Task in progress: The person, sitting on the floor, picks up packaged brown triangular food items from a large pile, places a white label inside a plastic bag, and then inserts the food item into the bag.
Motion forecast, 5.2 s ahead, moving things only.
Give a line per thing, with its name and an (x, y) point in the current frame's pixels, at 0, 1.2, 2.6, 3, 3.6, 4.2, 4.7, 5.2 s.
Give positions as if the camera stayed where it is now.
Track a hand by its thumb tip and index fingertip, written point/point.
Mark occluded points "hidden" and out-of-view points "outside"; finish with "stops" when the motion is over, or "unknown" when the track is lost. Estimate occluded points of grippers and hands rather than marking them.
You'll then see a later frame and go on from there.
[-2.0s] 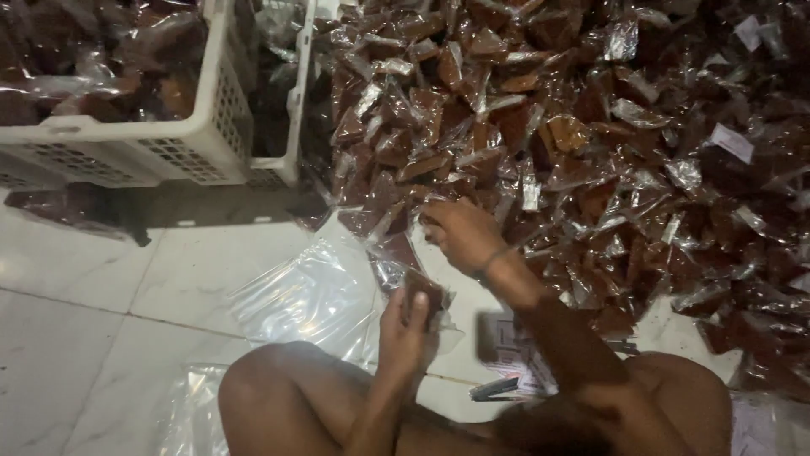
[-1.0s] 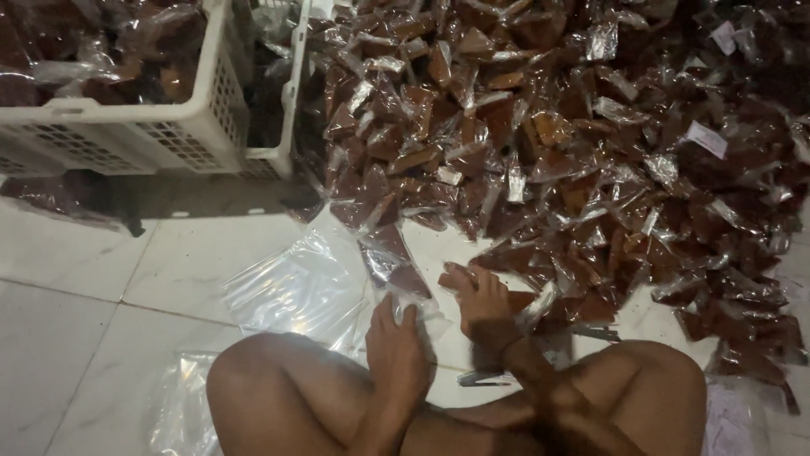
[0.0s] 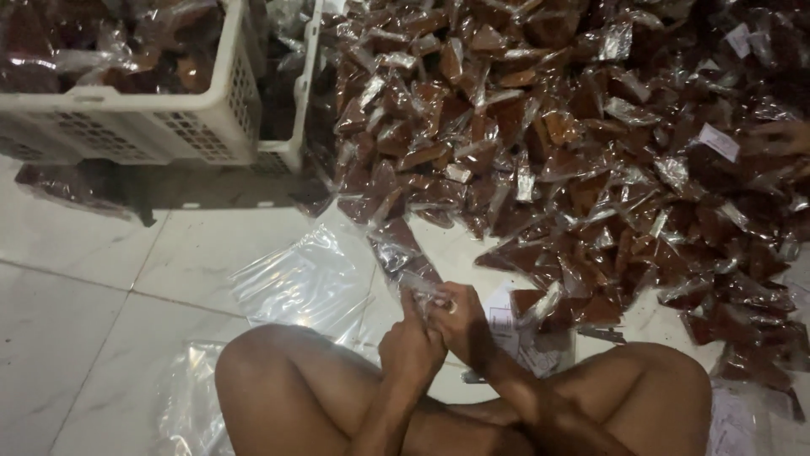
clear bag filled with brown triangles: (405, 260) (406, 265) (402, 268) (402, 268) (402, 268) (401, 273) stops
white paper label: hidden hidden (482, 307) (465, 334) (463, 330) (459, 351) (440, 325) (420, 296)
stack of wrapped brown triangles: (439, 304) (410, 281) (410, 281) (410, 281) (410, 281) hidden hidden hidden
left hand: (430, 328)/(400, 290) (426, 317)/(424, 303) (464, 329)/(463, 304) (459, 322)/(458, 297) (482, 330)/(462, 304) (442, 343)/(438, 349) (455, 349)/(453, 358) (457, 360)/(456, 366)
right hand: (431, 310)/(432, 305) (462, 326)/(461, 288) (473, 328)/(481, 298) (476, 333)/(482, 342) (504, 323)/(501, 332) (463, 341)/(464, 346) (447, 342)/(447, 334) (425, 301)/(440, 276)

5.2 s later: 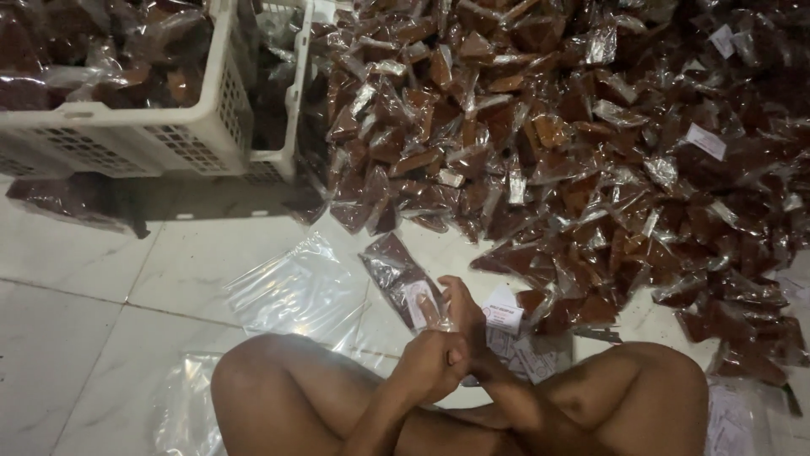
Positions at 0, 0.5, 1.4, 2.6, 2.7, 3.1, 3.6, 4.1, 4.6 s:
clear bag filled with brown triangles: (402, 284) (415, 280) (436, 280) (424, 253) (424, 253) (424, 253) (424, 253) (427, 262) (423, 256)
white paper label: (419, 301) (426, 286) (428, 263) (420, 233) stops
stack of wrapped brown triangles: hidden hidden hidden (405, 271) (404, 268) (420, 246) (469, 276) (473, 279) (493, 300)
left hand: (457, 365)/(456, 371) (408, 265)/(391, 236) (423, 276)/(404, 238) (418, 272)/(419, 257) (418, 269)/(414, 250) (411, 259)/(414, 244) (462, 303)/(457, 274) (462, 337)/(448, 304) (442, 313)/(449, 290)
right hand: (424, 306)/(439, 281) (430, 293)/(441, 301) (442, 296)/(455, 299) (412, 196)/(393, 179) (416, 173)/(405, 142) (465, 217)/(471, 187) (495, 285)/(492, 258) (468, 291)/(470, 261) (495, 316)/(506, 280)

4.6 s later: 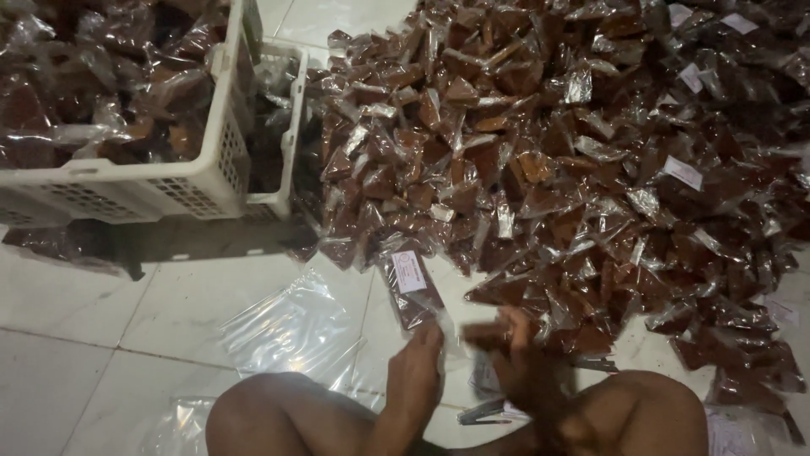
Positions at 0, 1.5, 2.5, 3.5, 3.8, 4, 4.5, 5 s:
clear bag filled with brown triangles: (414, 294) (415, 296) (481, 343) (465, 396) (460, 398) (470, 389) (484, 386) (483, 367)
stack of wrapped brown triangles: (485, 334) (429, 326) hidden hidden hidden hidden hidden hidden
left hand: (435, 351)/(441, 326) (453, 365)/(445, 345) (455, 336)/(421, 278) (453, 367)/(481, 362) (462, 354)/(478, 349) (469, 361)/(477, 371) (469, 366)/(481, 369) (462, 361)/(469, 365)
right hand: (488, 351)/(496, 314) (450, 355)/(443, 325) (496, 422)/(493, 369) (480, 383)/(470, 368) (480, 386)/(471, 379) (481, 384)/(472, 382) (482, 370)/(491, 343) (528, 316)/(537, 316)

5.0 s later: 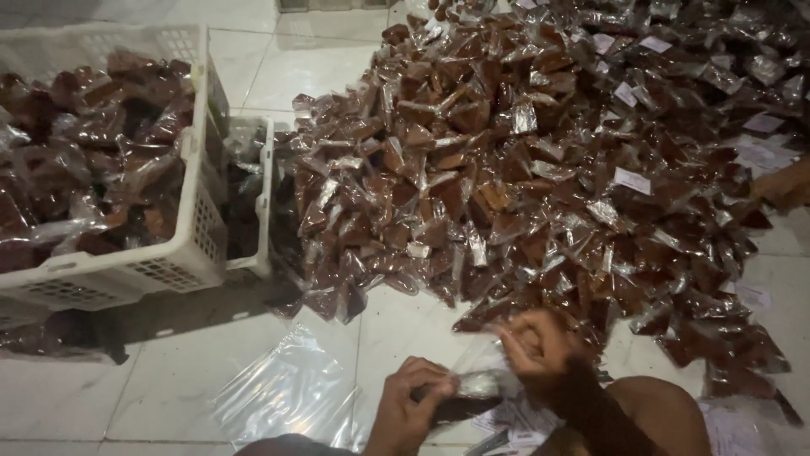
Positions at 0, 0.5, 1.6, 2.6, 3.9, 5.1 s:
clear bag filled with brown triangles: (471, 390) (449, 375) (426, 376) (426, 379) (420, 377) (412, 381)
dark metal stapler: (487, 445) (487, 445) (487, 445) (487, 445) (494, 322) (457, 339)
left hand: (453, 388)/(460, 391) (432, 374)/(441, 374) (427, 354)/(437, 355) (422, 351)/(403, 333) (434, 365)/(434, 365) (449, 361)/(451, 363)
right hand: (509, 335)/(517, 333) (477, 362)/(487, 388) (443, 348)/(448, 356) (462, 339)/(461, 329) (506, 308)/(491, 308) (474, 285)/(466, 317)

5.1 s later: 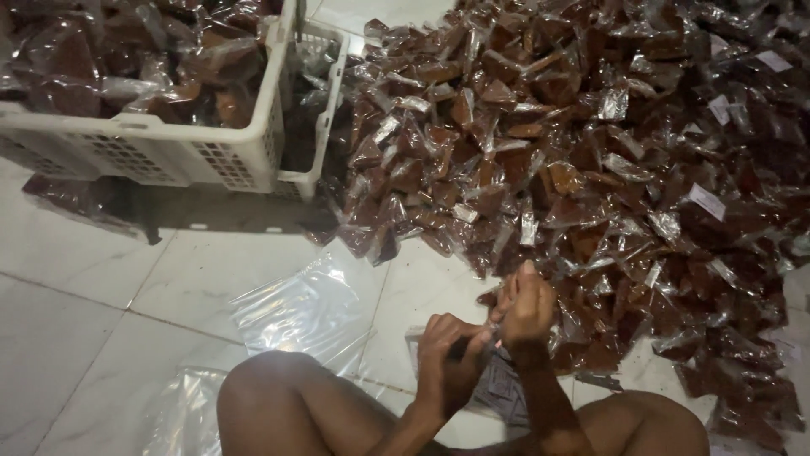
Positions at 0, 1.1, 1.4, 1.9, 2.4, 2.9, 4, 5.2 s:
clear bag filled with brown triangles: (458, 350) (125, 278) stops
dark metal stapler: (502, 319) (474, 435) stops
clear plastic bag: hidden (336, 295) (402, 351) (431, 324) (424, 317) (396, 312) (403, 335) (406, 311)
wrapped brown triangles: hidden hidden hidden hidden hidden hidden (403, 295) (454, 313)
left hand: (487, 338)/(486, 340) (325, 296)/(323, 266) (388, 355)/(372, 366) (445, 366)/(417, 342) (429, 366)/(428, 364) (443, 366)/(434, 368) (427, 372)/(430, 371) (427, 343)/(437, 335)
right hand: (530, 270)/(513, 300) (395, 395)/(419, 352) (406, 347)/(412, 348) (433, 337)/(435, 320) (444, 352)/(440, 325) (312, 247)/(308, 226) (409, 332)/(400, 317) (524, 288)/(497, 308)

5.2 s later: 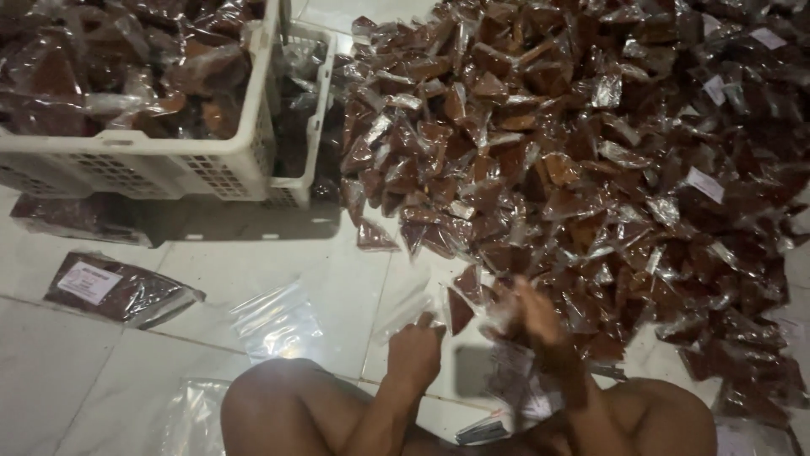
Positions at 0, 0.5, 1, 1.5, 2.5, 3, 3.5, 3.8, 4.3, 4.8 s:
clear plastic bag: (410, 314) (416, 322) (404, 312) (426, 307) (452, 292) (444, 261) stops
wrapped brown triangles: (458, 310) (465, 306) (453, 317) (450, 329) (445, 300) stops
bunch of wrapped brown triangles: hidden hidden (472, 284) (472, 284) (478, 285) (465, 312) (443, 296) (419, 289) (395, 283) (412, 279)
left hand: (432, 342)/(442, 333) (434, 344)/(438, 321) (414, 336)/(416, 305) (442, 336)/(447, 295) (432, 338)/(456, 321) (483, 326)/(476, 301) (455, 307)/(452, 284) (430, 294)/(424, 269) (404, 283)/(390, 255) (415, 280)/(420, 273)
right hand: (526, 282)/(500, 303) (463, 315)/(468, 295) (458, 333)/(446, 304) (449, 349)/(439, 320) (491, 312)/(490, 292) (470, 269)/(460, 254) (421, 209)/(438, 198) (372, 215)/(364, 193) (449, 201)/(442, 182) (476, 207)/(466, 186)

